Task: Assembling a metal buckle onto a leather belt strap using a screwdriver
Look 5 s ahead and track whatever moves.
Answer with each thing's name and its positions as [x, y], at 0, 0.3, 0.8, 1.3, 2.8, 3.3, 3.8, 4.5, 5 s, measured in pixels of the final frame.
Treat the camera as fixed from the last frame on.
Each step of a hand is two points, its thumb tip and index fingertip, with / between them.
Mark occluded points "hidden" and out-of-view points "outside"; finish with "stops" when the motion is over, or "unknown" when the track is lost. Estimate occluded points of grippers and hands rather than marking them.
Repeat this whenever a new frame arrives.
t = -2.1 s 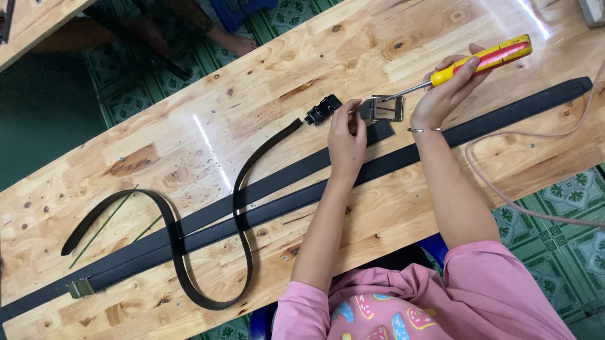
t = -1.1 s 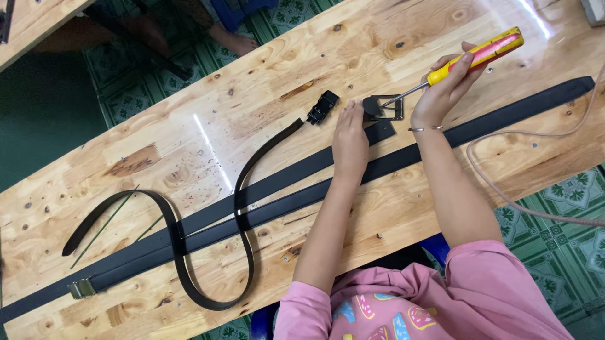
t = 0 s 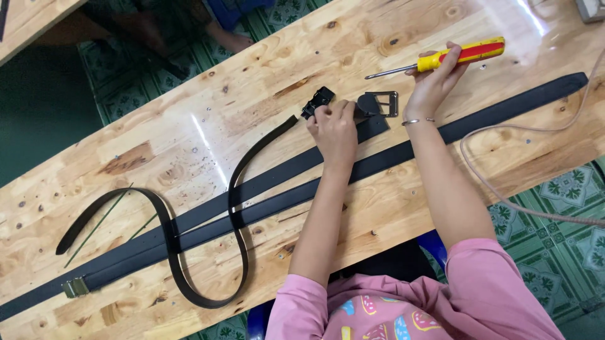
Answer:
yellow and red screwdriver: [437, 61] [432, 61] [436, 65] [427, 72] [415, 70] stops
metal pin buckle with leather tab: [378, 104] [378, 104] [378, 104] [378, 104] [353, 101] [356, 100] [369, 90] [363, 87] [365, 86]
left hand: [347, 108]/[353, 105] [318, 106]/[308, 91] [341, 113]/[336, 97] [356, 114]/[352, 104] [332, 102]/[336, 94] [337, 104]/[336, 94] [283, 110]/[266, 103] [316, 97]/[315, 95] [319, 95]/[317, 96]
right hand: [458, 53]/[450, 47] [453, 51]/[445, 46] [459, 55]/[450, 46] [410, 54]/[416, 67] [361, 110]/[347, 91] [352, 105]/[353, 94] [358, 83]/[365, 67] [354, 81]/[354, 68] [358, 78]/[357, 66]

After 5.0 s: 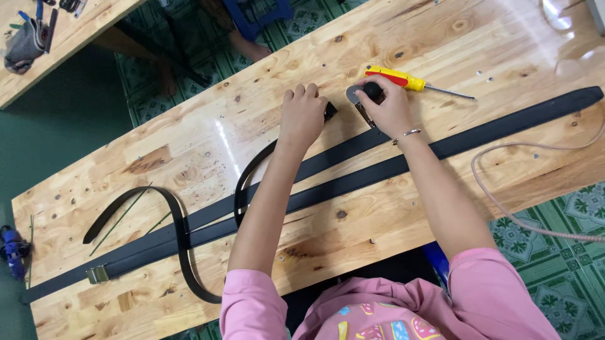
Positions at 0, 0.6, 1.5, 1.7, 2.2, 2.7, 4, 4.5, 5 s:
metal pin buckle with leather tab: [365, 100] [356, 127] [349, 134] [340, 130] [336, 130] [336, 133] [343, 129] [351, 134] [385, 107]
left hand: [321, 107]/[319, 108] [335, 131]/[333, 129] [330, 133]/[327, 130] [326, 135]/[323, 127] [324, 131]/[326, 123] [320, 128]/[323, 125] [323, 129]/[323, 124] [337, 138]/[336, 131] [364, 151]/[348, 135]
right hand: [358, 92]/[357, 81] [343, 115]/[342, 112] [335, 125]/[334, 122] [326, 122]/[326, 116] [325, 119]/[326, 112] [327, 123]/[326, 113] [340, 127]/[340, 119] [342, 138]/[342, 125] [376, 101]/[380, 94]

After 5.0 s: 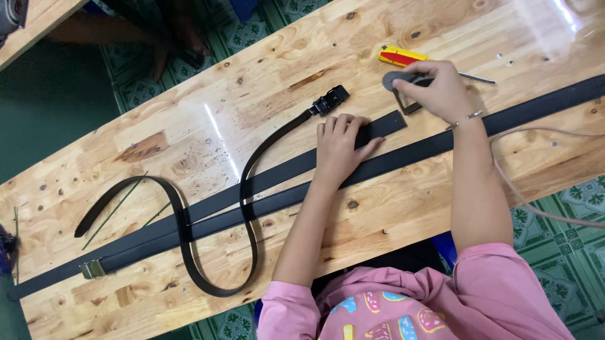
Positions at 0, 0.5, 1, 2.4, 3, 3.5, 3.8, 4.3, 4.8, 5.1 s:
metal pin buckle with leather tab: [405, 91] [409, 114] [416, 114] [417, 118] [419, 102] [417, 105] [415, 101] [406, 106] stops
left hand: [383, 138]/[365, 121] [377, 130]/[380, 113] [375, 129]/[378, 112] [391, 123]/[386, 117] [390, 114]/[389, 114] stops
right hand: [395, 84]/[400, 76] [400, 108]/[389, 103] [401, 107]/[399, 105] [400, 121]/[398, 118] [413, 97]/[417, 74] [419, 91]/[430, 90] [415, 103]/[424, 93] [405, 116]/[406, 104] [396, 117]/[394, 99] [395, 111]/[392, 97]

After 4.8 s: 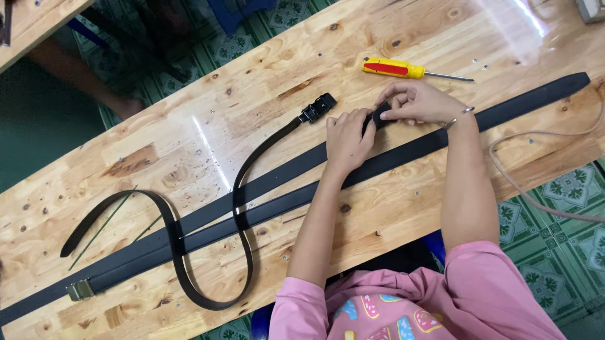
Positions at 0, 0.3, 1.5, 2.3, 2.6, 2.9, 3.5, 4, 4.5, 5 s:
metal pin buckle with leather tab: [393, 111] [394, 110] [388, 111] [395, 98] [398, 99] [385, 116] [397, 106] stops
small silver screw: hidden hidden hidden hidden hidden [347, 94] [381, 116] stops
right hand: [382, 119]/[380, 103] [382, 114]/[378, 100] [373, 92]/[371, 77] [325, 101]/[323, 98] [324, 106]/[324, 101] [348, 99]/[349, 88] [384, 118]/[383, 112] [386, 120]/[386, 120] [384, 120]/[382, 116] [382, 120]/[379, 116]

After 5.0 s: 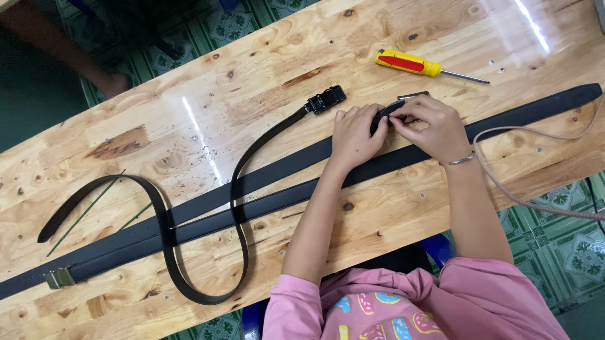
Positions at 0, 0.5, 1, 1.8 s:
yellow and red screwdriver: [432, 69] [432, 69] [432, 69] [480, 75]
right hand: [394, 119]/[392, 115] [394, 118]/[393, 114] [403, 105]/[407, 100] [484, 78]/[508, 56]

